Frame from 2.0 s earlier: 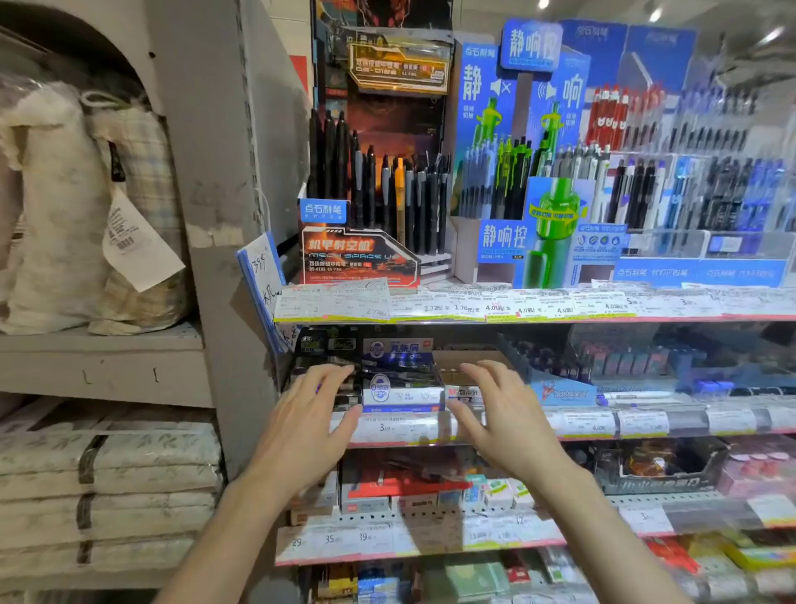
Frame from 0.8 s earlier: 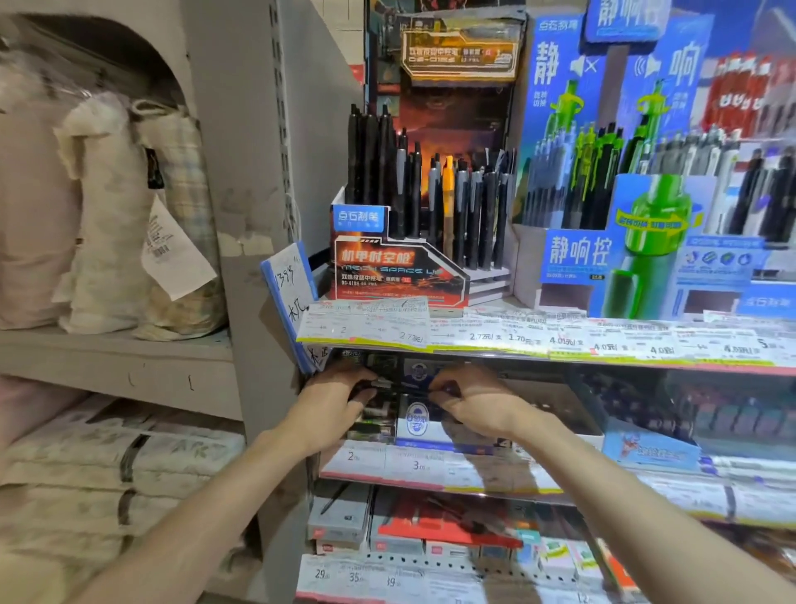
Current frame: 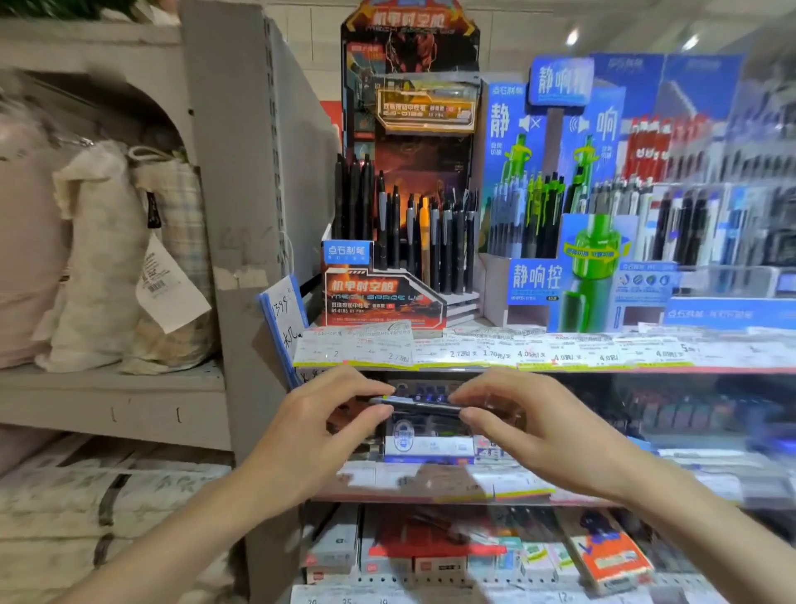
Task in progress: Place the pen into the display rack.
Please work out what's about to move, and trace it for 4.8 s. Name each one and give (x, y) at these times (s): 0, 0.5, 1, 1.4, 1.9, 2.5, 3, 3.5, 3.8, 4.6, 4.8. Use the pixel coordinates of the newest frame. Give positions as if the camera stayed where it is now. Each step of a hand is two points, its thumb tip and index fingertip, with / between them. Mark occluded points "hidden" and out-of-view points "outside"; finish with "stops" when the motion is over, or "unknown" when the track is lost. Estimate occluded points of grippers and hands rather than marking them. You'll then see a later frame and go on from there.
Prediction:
black pen with grey clip: (420, 405) (434, 285) (451, 234) (440, 255) (438, 260) (448, 252) stops
left hand: (388, 405)/(397, 393) (420, 279)/(425, 256) (415, 291)/(415, 271) (410, 295)/(412, 269) (411, 294)/(413, 266) (378, 348)/(385, 331) (376, 433)/(385, 420) (379, 401)/(381, 385) (382, 404)/(383, 395) (381, 402)/(382, 401) (379, 410)/(384, 407)
right hand: (465, 410)/(451, 402) (443, 295)/(445, 296) (447, 212)/(456, 203) (440, 238)/(447, 224) (441, 252)/(445, 242) (468, 335)/(466, 325) (485, 444)/(482, 447) (450, 407)/(456, 425) (446, 410)/(452, 427) (444, 404)/(437, 393) (445, 415)/(439, 405)

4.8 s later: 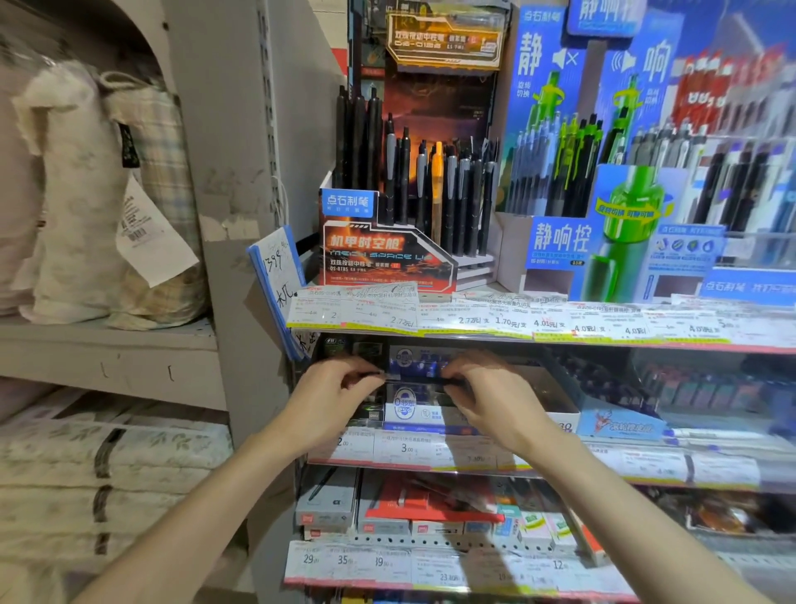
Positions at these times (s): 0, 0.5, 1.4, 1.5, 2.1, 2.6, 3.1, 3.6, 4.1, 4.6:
black pen with grey clip: (414, 380) (434, 366) (467, 210) (467, 210) (457, 219) (453, 216) (459, 201) stops
left hand: (379, 376)/(385, 373) (394, 359)/(401, 362) (420, 252)/(426, 215) (419, 252)/(425, 216) (421, 251)/(423, 216) (424, 256)/(426, 215) (356, 321)/(364, 305) (362, 426)/(371, 412) (401, 411)/(396, 395) (391, 412)/(389, 396)
right hand: (449, 385)/(444, 374) (461, 380)/(452, 364) (468, 184)/(476, 170) (467, 179)/(475, 166) (452, 206)/(459, 204) (452, 214)/(459, 212) (470, 308)/(470, 298) (511, 447)/(506, 451) (488, 395)/(503, 414) (453, 384)/(450, 389)

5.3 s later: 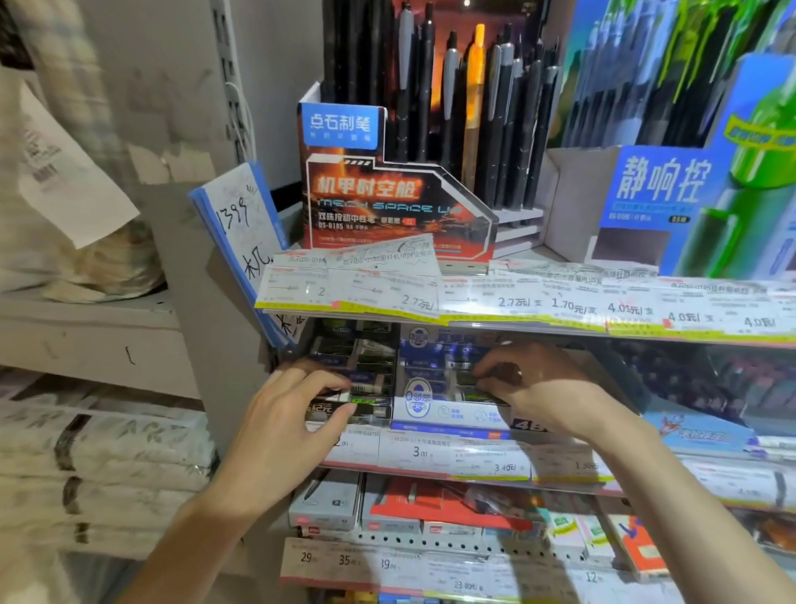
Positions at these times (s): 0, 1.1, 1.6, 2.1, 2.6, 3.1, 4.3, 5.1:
small wrapped dark eraser: (473, 379) (372, 360) (376, 358) hidden hidden hidden hidden hidden
small eraser in dark sleeve: hidden hidden hidden (466, 391) (467, 390) (366, 378) (353, 396) (357, 385)
right hand: (478, 379)/(472, 376) (379, 351)/(377, 355) (385, 347)/(379, 351) (467, 393)/(466, 395) (476, 396)/(461, 391) (390, 376)/(391, 369) (378, 389)/(362, 391) (379, 371)/(364, 370)

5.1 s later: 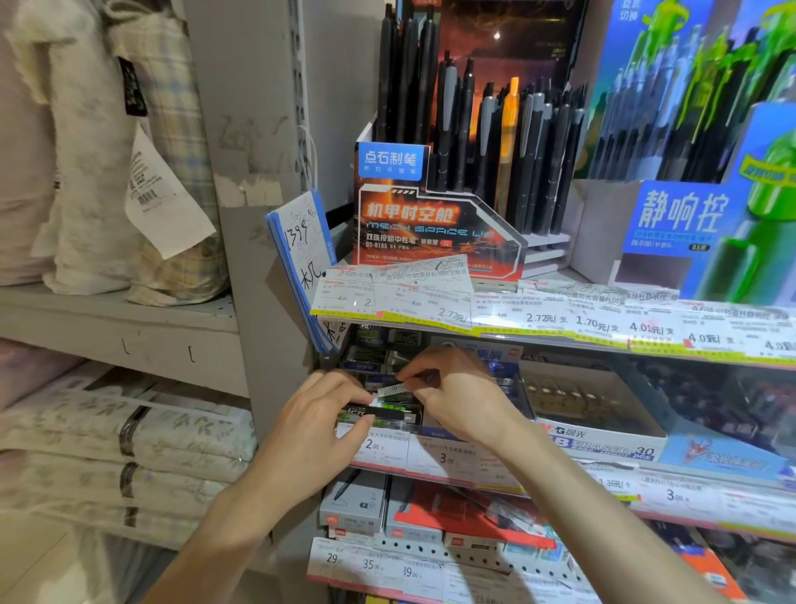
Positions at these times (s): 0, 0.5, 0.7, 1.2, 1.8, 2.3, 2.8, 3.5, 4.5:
small eraser in dark sleeve: (389, 391) (373, 394) (374, 392) hidden hidden hidden hidden hidden hidden
small eraser in blue sleeve: hidden hidden hidden (403, 377) (398, 375) (479, 390) (487, 405) hidden hidden
right hand: (411, 379)/(396, 378) (380, 381)/(372, 380) (390, 382)/(370, 384) (404, 385)/(400, 380) (400, 381)/(397, 368) (498, 389)/(485, 384) (510, 410)/(484, 410) (391, 364)/(382, 362) (376, 372)/(370, 367)

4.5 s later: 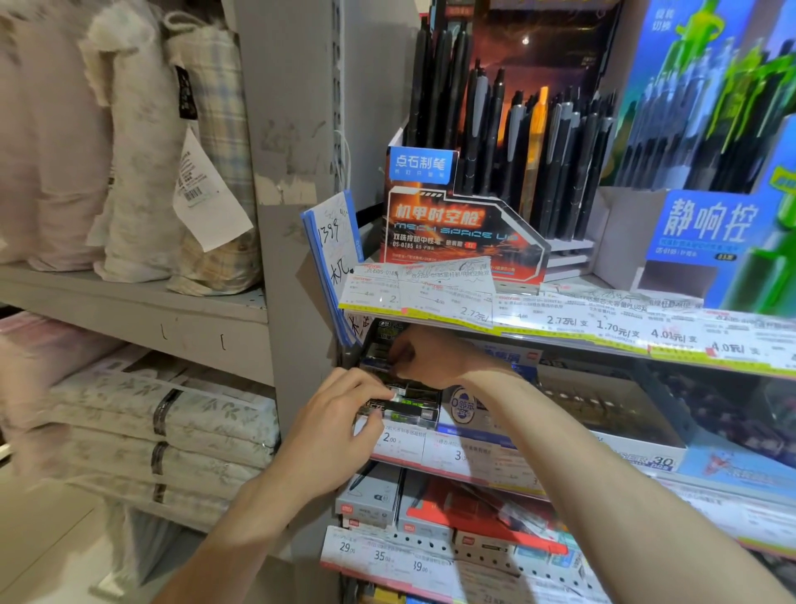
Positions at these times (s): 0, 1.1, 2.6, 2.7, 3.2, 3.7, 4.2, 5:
small blue and white eraser: (386, 361) (416, 348) (423, 370) (423, 370) (388, 373) (392, 374) (387, 391) hidden
left hand: (380, 409)/(395, 394) (383, 399)/(391, 399) (383, 406)/(393, 397) (381, 405)/(392, 396) (377, 405)/(390, 396) (376, 405)/(390, 396) (376, 406)/(390, 395) (388, 395)/(393, 399)
right hand: (395, 368)/(390, 364) (434, 347)/(424, 338) (437, 358)/(423, 363) (438, 361)/(423, 365) (397, 369)/(389, 368) (409, 368)/(392, 368) (397, 380)/(392, 375) (546, 415)/(500, 399)

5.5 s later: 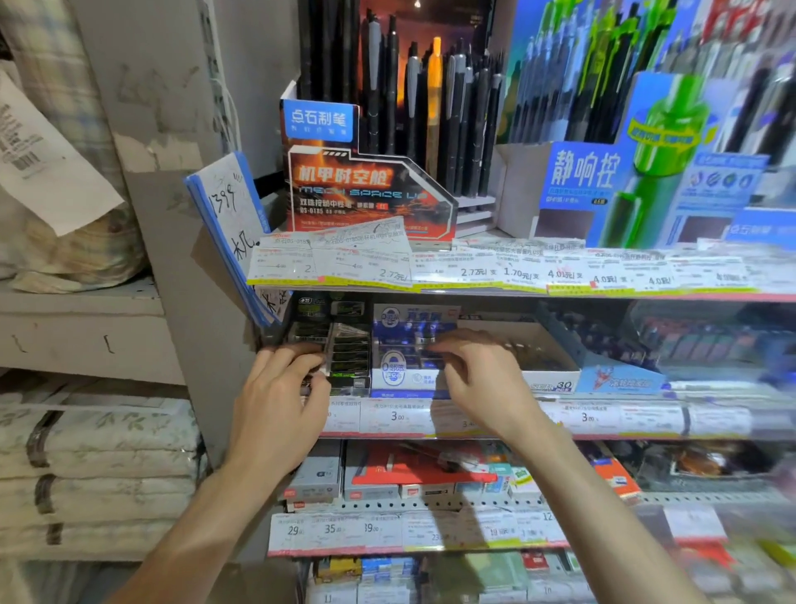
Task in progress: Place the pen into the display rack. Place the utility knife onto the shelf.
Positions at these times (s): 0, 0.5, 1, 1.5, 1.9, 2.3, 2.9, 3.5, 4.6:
utility knife in red package: (420, 465) (420, 465) (420, 465) (420, 465) (420, 465) (438, 465) (459, 472) (477, 531) outside
left hand: (317, 374)/(322, 363) (349, 432)/(362, 416) (423, 530)/(435, 522) (472, 508)/(474, 492) (408, 460)/(392, 468) (403, 462)/(391, 482) (419, 463)/(398, 448) (429, 520)/(426, 519) outside
right hand: (454, 364)/(430, 348) (480, 424)/(476, 404) (524, 541)/(514, 528) (581, 505)/(568, 499) (508, 457)/(519, 482) (476, 465)/(487, 476) (523, 483)/(524, 465) (567, 538)/(559, 514) outside

